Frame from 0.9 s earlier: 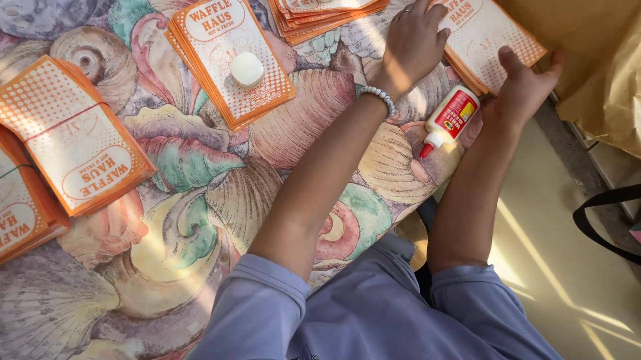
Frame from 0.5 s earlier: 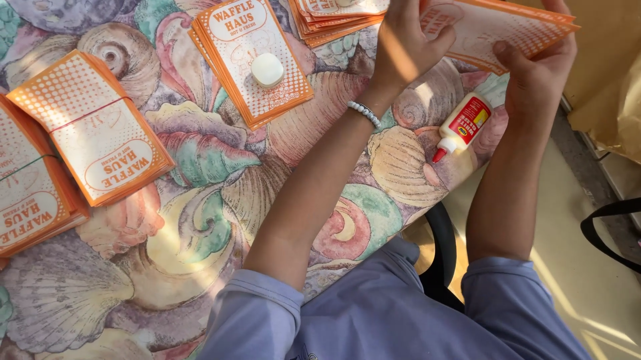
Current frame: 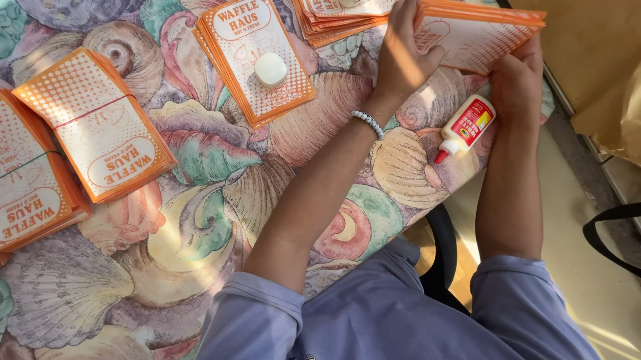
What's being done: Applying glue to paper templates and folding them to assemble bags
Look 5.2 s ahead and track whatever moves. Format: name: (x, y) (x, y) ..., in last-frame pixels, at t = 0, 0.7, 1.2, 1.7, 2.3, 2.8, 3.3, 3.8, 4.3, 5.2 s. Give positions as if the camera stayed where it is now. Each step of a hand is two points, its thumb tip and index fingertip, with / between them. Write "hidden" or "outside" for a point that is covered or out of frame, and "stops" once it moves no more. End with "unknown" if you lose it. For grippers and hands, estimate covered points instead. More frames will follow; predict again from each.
stack of orange and white Waffle Haus paper bags: (475, 36) (482, 37) (487, 38) (475, 41) (482, 48) (482, 64) (480, 69) (474, 76) (459, 94) (478, 51)
single orange and white Waffle Haus paper bag: hidden hidden hidden hidden hidden hidden (502, 31) (536, 33) (557, 191) hidden
left hand: (437, 43)/outside (440, 45)/(431, 5) (444, 38)/(438, 15) (451, 22)/(437, 6) (465, 40)/outside (459, 45)/(453, 59) (470, 49)/(456, 62) (462, 58)/(458, 60) (426, 144)/(458, 84) (464, 21)/(461, 20)
right hand: (494, 64)/(510, 24) (556, 34)/(558, 7) (569, 12)/(565, 23) (532, 38)/(537, 32) (543, 23)/(545, 32) (503, 60)/(531, 45) (492, 47)/(503, 48) (578, 14)/(579, 29) (609, 150)/(592, 143) (494, 50)/(559, 1)

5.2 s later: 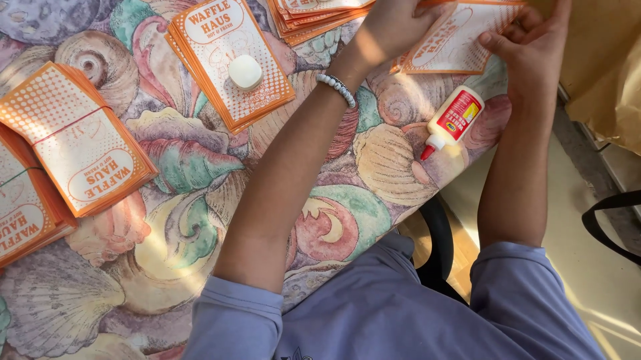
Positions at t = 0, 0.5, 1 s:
stack of orange and white Waffle Haus paper bags: (463, 38) (459, 24) (449, 30)
left hand: (445, 8)/(442, 6) outside (409, 29)/(394, 3)
right hand: (480, 36)/outside (482, 8)/(488, 10) (480, 8)/outside

